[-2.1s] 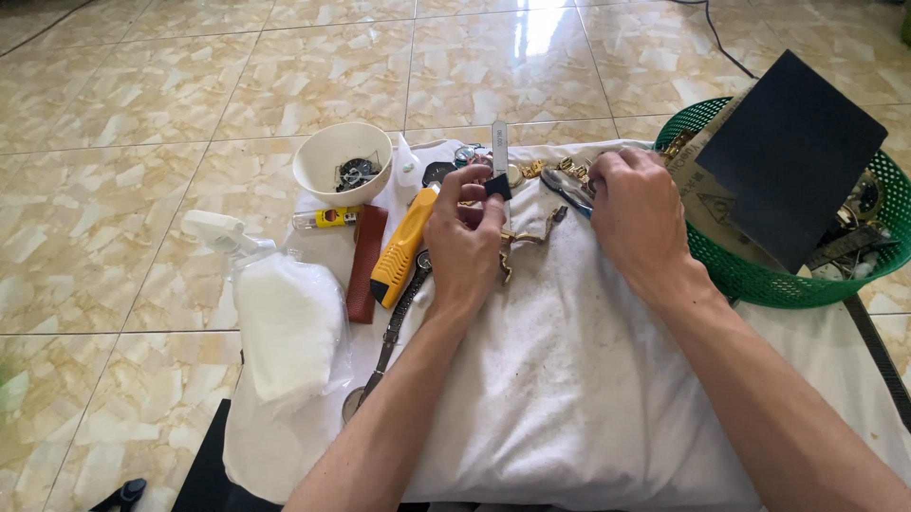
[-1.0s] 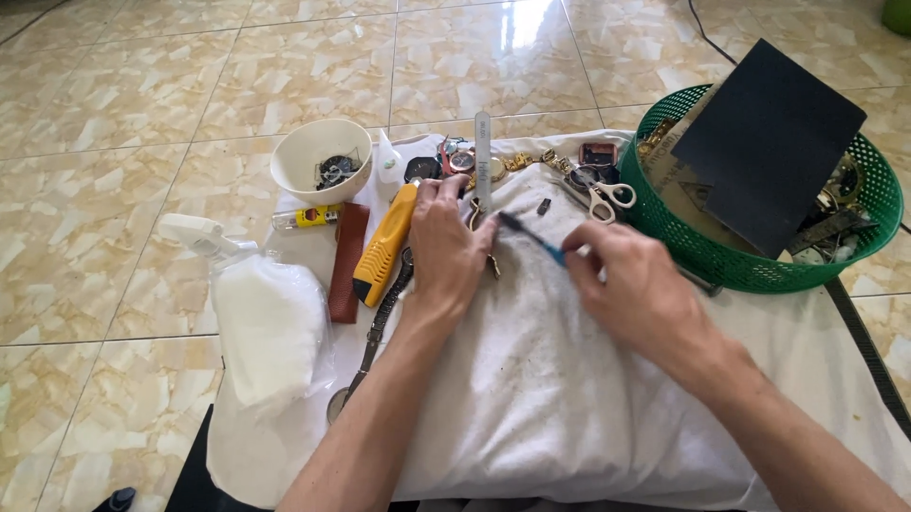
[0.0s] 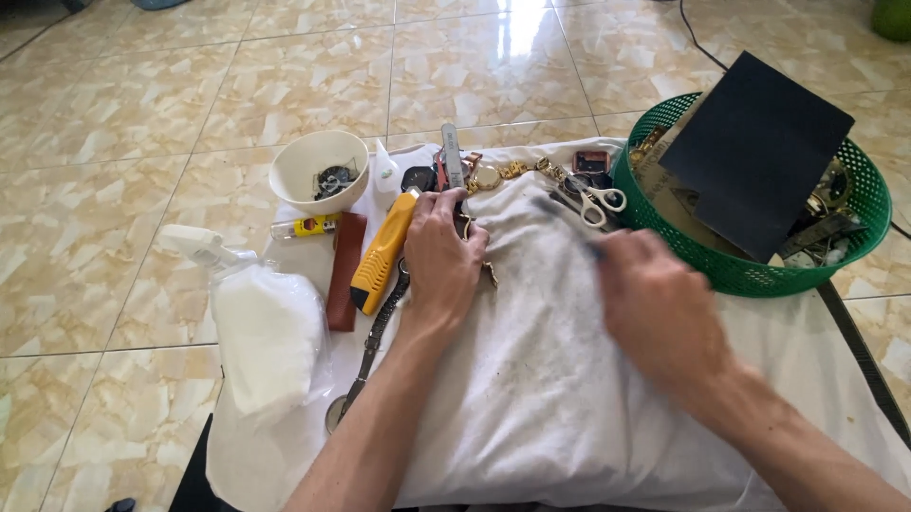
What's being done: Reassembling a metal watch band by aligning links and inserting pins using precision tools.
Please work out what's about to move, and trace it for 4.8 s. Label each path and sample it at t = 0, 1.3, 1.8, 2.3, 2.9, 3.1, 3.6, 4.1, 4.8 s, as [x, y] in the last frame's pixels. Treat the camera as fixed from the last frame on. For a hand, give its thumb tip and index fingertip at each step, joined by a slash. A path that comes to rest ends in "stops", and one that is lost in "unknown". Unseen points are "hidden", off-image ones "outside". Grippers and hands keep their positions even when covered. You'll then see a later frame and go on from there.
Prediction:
blue and black toothbrush: [587, 239] [544, 255] [529, 247] [566, 279] [621, 246] [630, 258] [571, 219] [570, 209] [610, 240]
gold metal-band watch: [483, 259] [482, 261] [485, 264] [484, 268] [485, 270] [484, 270] [486, 269] [488, 285] [488, 285]
left hand: [474, 229]/[463, 190] [468, 235]/[461, 194] [470, 235]/[464, 192] [465, 238]/[462, 195] [466, 233]/[458, 197] [467, 233]/[458, 193] [465, 235]/[469, 191] [464, 216]/[469, 193] [522, 209]/[520, 183]
right hand: [600, 259]/[601, 245] [566, 277]/[537, 262] [553, 265]/[519, 242] [605, 312]/[573, 286] [657, 283]/[631, 250] [663, 297]/[640, 259] [592, 243]/[570, 219] [584, 233]/[556, 212] [531, 191]/[531, 179]

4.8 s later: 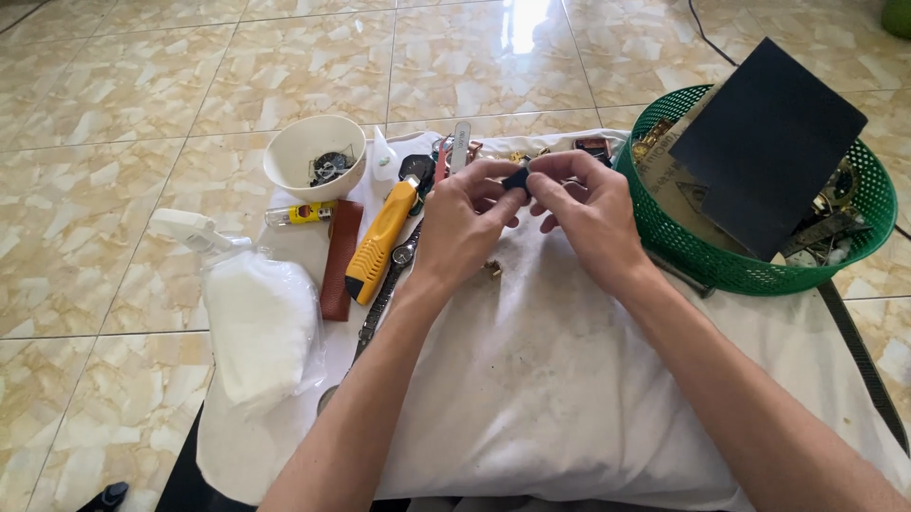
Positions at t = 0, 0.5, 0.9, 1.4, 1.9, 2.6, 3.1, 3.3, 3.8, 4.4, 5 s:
blue and black toothbrush: [610, 229] [643, 255] stops
small black sandpaper piece: [517, 179] [521, 200] [516, 196] [516, 197] stops
left hand: [524, 199]/[523, 172] [515, 195]/[507, 189] [513, 205]/[513, 187] [514, 199]/[514, 184] [512, 198]/[515, 188] [507, 202]/[512, 189] [509, 205]/[515, 189] [506, 202]/[513, 188] [508, 205]/[513, 195] [504, 202]/[513, 194] [502, 199]/[514, 194]
right hand: [533, 180]/[533, 169] [533, 200]/[527, 181] [527, 209]/[526, 181] [525, 209]/[523, 190] [528, 208]/[523, 194] [530, 208]/[525, 193] [520, 214]/[522, 195] [516, 219]/[521, 197] stops

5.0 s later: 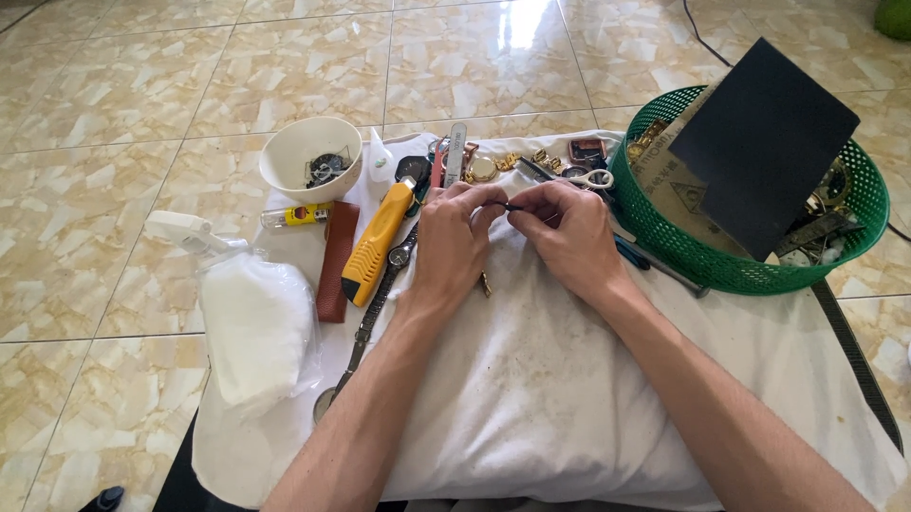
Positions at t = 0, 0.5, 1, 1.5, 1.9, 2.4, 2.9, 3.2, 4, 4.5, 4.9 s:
small black sandpaper piece: [508, 206] [508, 208] [508, 210] [512, 201] [517, 207] [516, 208] [516, 211] [519, 208] [516, 202] [518, 204] [521, 191]
gold metal-band watch: [485, 282] [485, 282] [485, 282] [485, 282] [485, 282] [485, 282] [485, 282] [485, 282] [480, 261] [474, 250] [492, 233]
left hand: [499, 202]/[511, 198] [505, 209]/[507, 204] [505, 210]/[507, 207] [506, 200]/[510, 195] [515, 206]/[517, 205] [514, 214]/[514, 196] [508, 209]/[511, 198] [510, 206]/[510, 186] [470, 223]/[434, 183] [475, 213]/[457, 180] [490, 180]/[476, 173]
right hand: [513, 217]/[513, 204] [515, 219]/[515, 205] [516, 217]/[515, 206] [522, 209]/[517, 195] [522, 216]/[523, 203] [523, 217]/[526, 204] [528, 213]/[525, 200] [531, 208]/[540, 197] [528, 210]/[525, 196] [524, 218]/[526, 196] [531, 204]/[532, 186]

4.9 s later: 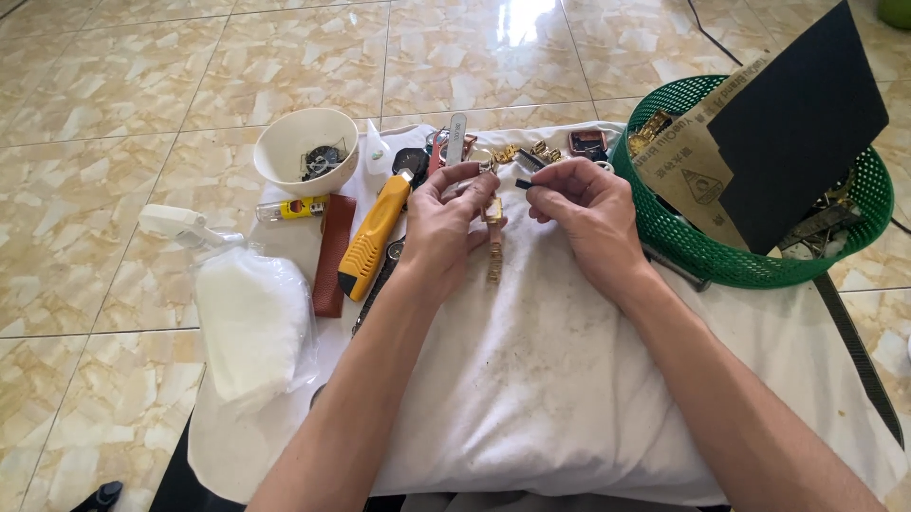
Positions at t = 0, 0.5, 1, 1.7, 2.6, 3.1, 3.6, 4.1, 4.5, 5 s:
gold metal-band watch: [494, 228] [507, 229] [507, 233] [504, 243] [501, 235] [501, 234] [503, 234] [500, 250] stops
left hand: [493, 174]/[478, 167] [522, 205]/[499, 176] [532, 209]/[518, 180] [528, 207]/[526, 182] [510, 201]/[512, 185] [519, 201]/[514, 185] [518, 192]/[519, 179] [520, 199]/[520, 180] stops
right hand: [534, 199]/[535, 180] [537, 197]/[535, 176] [534, 197]/[534, 181] [544, 185]/[561, 170] [541, 186]/[546, 174] [546, 184]/[543, 172] [546, 185]/[542, 171] [545, 182]/[543, 171] stops

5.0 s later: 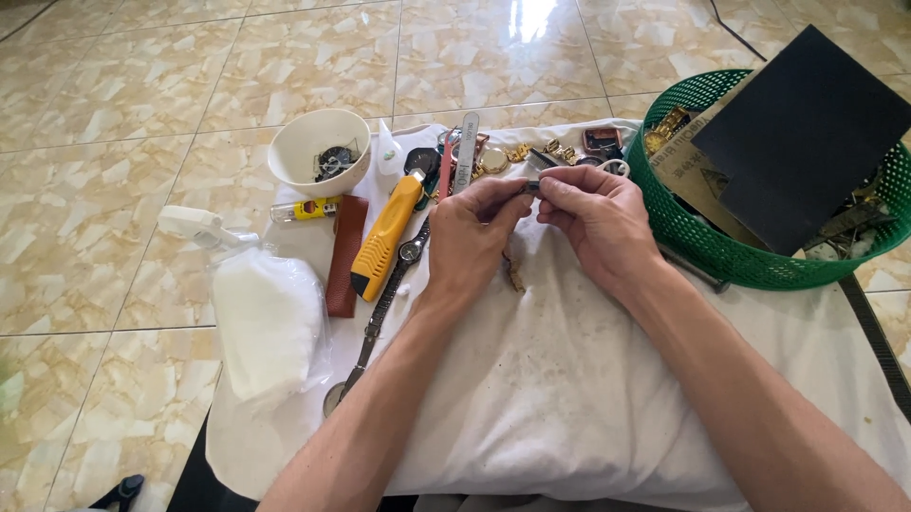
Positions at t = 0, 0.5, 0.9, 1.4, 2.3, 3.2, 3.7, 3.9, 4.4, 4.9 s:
gold metal-band watch: [508, 256] [508, 256] [509, 256] [510, 257] [509, 252] [518, 240] [516, 245] [517, 242] [525, 235] [526, 232]
left hand: [529, 203]/[527, 182] [527, 202]/[523, 182] [530, 203]/[526, 183] [531, 206]/[526, 188] [528, 207]/[525, 187] [531, 208]/[528, 193] [529, 210]/[528, 195] [528, 210]/[526, 196] [524, 211]/[519, 199] [523, 213]/[520, 202]
right hand: [544, 183]/[544, 175] [547, 184]/[549, 174] [549, 181]/[552, 172] [543, 187]/[548, 177] [545, 191]/[550, 179] [560, 184]/[565, 173] [549, 191]/[554, 179] [549, 191]/[552, 179] [535, 198]/[538, 186] [538, 201]/[539, 186]

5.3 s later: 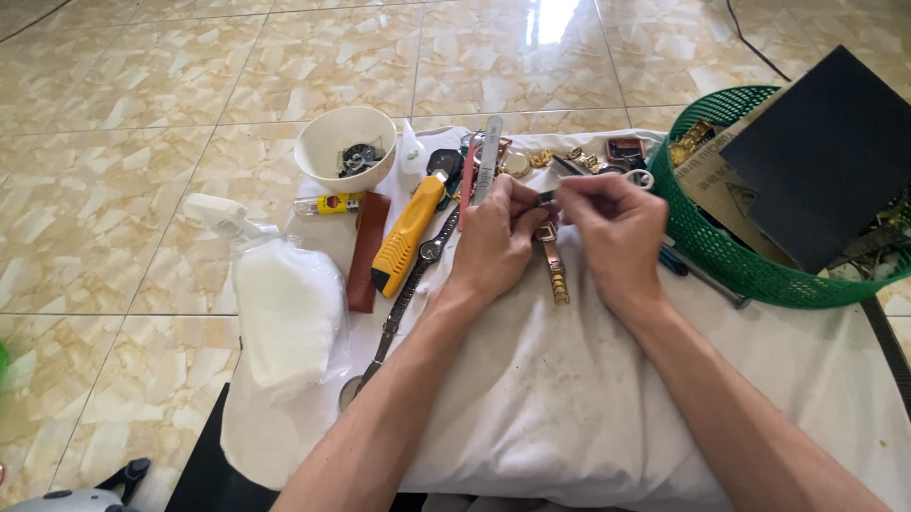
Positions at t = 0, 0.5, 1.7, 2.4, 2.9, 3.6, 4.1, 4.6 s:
right hand: [558, 197]/[563, 184] [555, 199]/[559, 188] [563, 193]/[565, 181] [547, 193]/[550, 181] [540, 193]/[537, 181] [535, 206]/[539, 191] [547, 197]/[556, 188] [553, 195]/[555, 190]

